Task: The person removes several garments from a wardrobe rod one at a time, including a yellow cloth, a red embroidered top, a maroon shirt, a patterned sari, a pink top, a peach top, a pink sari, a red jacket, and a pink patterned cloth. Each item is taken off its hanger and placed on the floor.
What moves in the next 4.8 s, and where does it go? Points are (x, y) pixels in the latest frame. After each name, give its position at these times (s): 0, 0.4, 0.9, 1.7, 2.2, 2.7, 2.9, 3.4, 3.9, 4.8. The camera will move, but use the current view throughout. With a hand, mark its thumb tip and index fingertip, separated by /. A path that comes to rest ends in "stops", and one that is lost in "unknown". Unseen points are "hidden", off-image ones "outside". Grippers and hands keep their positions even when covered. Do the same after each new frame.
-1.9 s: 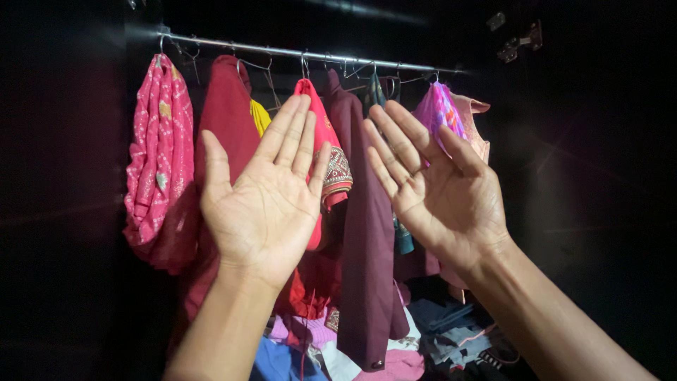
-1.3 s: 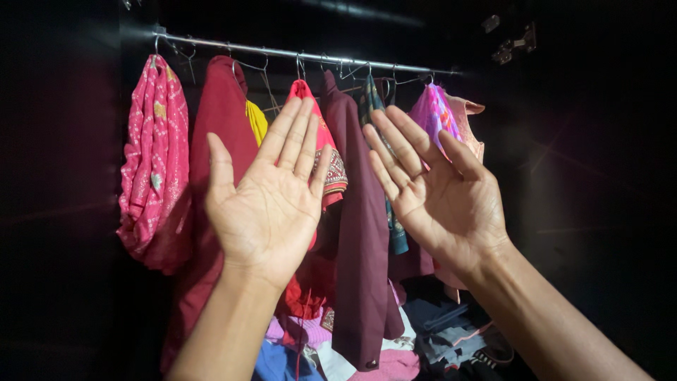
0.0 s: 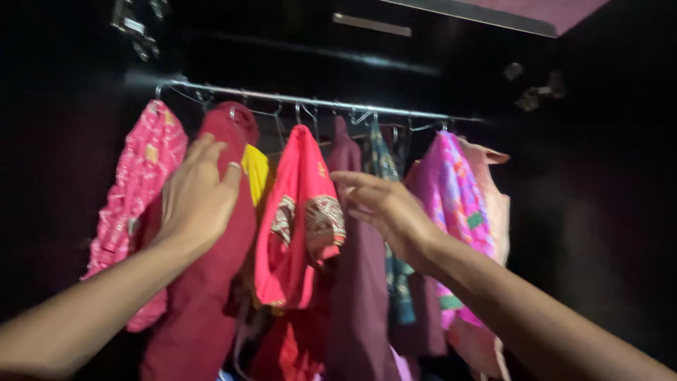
yellow cloth on wire hanger: (254, 175) (254, 175) (273, 166) (287, 160) (279, 207) (268, 275) (278, 279) (301, 289) (336, 346) hidden
dark red jacket: (206, 259) (206, 259) (241, 225) (255, 220) (256, 220) (192, 225) (192, 248) (186, 256) (211, 309) hidden
left hand: (236, 162)/(220, 139) (212, 146)/(178, 108) (262, 152)/(242, 116) (262, 156)/(247, 129) (272, 159)/(234, 135) (202, 164)/(232, 127) (226, 209)/(237, 196) (265, 187)/(274, 134) (303, 142)/(303, 131) unknown
right hand: (349, 193)/(329, 176) (268, 170)/(281, 138) (261, 101)/(262, 107) (289, 104)/(284, 107) (287, 122)/(282, 123) (309, 178)/(302, 178) (328, 163)/(323, 164) (352, 107)/(329, 132) (476, 159)/(450, 177) unknown

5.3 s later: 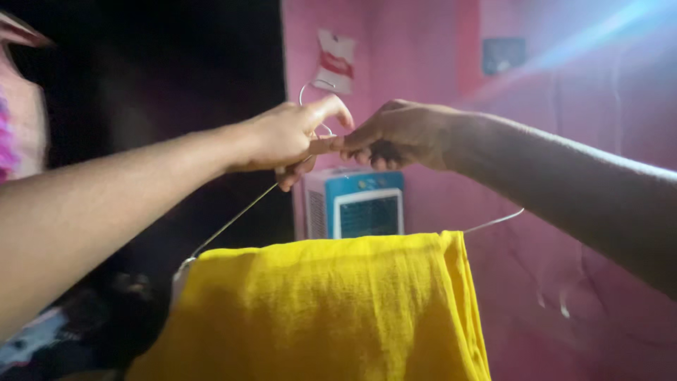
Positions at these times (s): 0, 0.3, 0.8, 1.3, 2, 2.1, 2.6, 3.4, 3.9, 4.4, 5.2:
yellow cloth on wire hanger: (328, 302) (422, 334) outside outside outside outside outside outside outside outside hidden
left hand: (330, 138)/(337, 129) (414, 181)/(410, 163) (502, 248)/(506, 271) outside outside outside outside outside/(579, 346) (585, 340)/(580, 279) (545, 257)/(529, 178) (68, 78)/outside
right hand: (344, 147)/(348, 161) (430, 186)/(427, 198) (520, 277)/(513, 284) outside outside outside outside outside/(608, 353) (619, 345)/(609, 289) (568, 257)/(555, 174) (114, 66)/outside

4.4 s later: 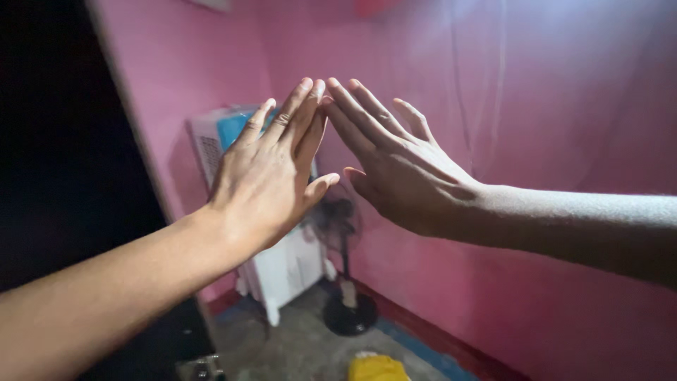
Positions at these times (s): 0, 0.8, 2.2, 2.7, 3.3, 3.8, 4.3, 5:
right hand: (351, 176)/(329, 95) outside unknown

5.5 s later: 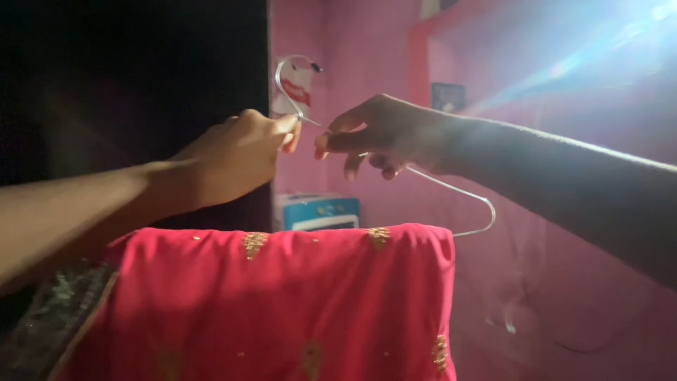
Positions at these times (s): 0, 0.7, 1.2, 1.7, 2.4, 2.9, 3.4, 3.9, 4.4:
red embroidered top on wire hanger: (280, 302) (512, 339) outside outside outside outside stops
left hand: (269, 153)/(280, 145) (517, 237)/(498, 243) (564, 325)/(580, 358) outside outside outside outside (501, 370)/(486, 338) (523, 325)/(507, 284)
right hand: (323, 144)/(321, 158) (518, 230)/(514, 241) (569, 306)/(564, 310) outside outside outside outside (532, 368)/(530, 340) (533, 340)/(523, 294)

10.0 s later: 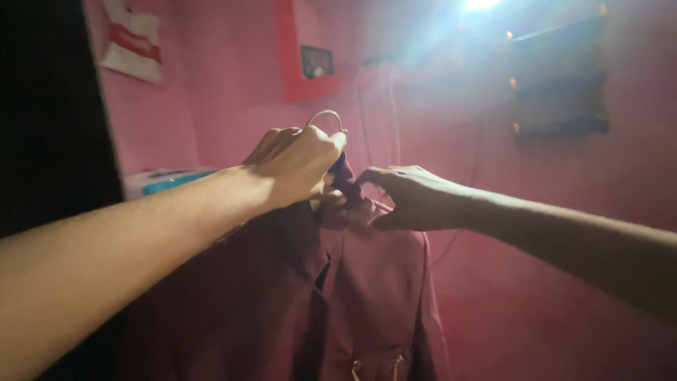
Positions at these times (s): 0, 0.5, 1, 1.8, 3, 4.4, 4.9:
maroon blazer-style shirt on hanger: (312, 296) (369, 321) (452, 363) outside outside outside hidden
left hand: (338, 200)/(326, 153) (404, 239)/(399, 212) (468, 297)/(463, 280) (491, 361)/(483, 358) outside (401, 267)/(392, 226) (239, 274)/(223, 221)
right hand: (374, 228)/(356, 187) (416, 203)/(392, 174) (462, 257)/(466, 260) outside outside (438, 290)/(421, 249) (250, 289)/(233, 234)

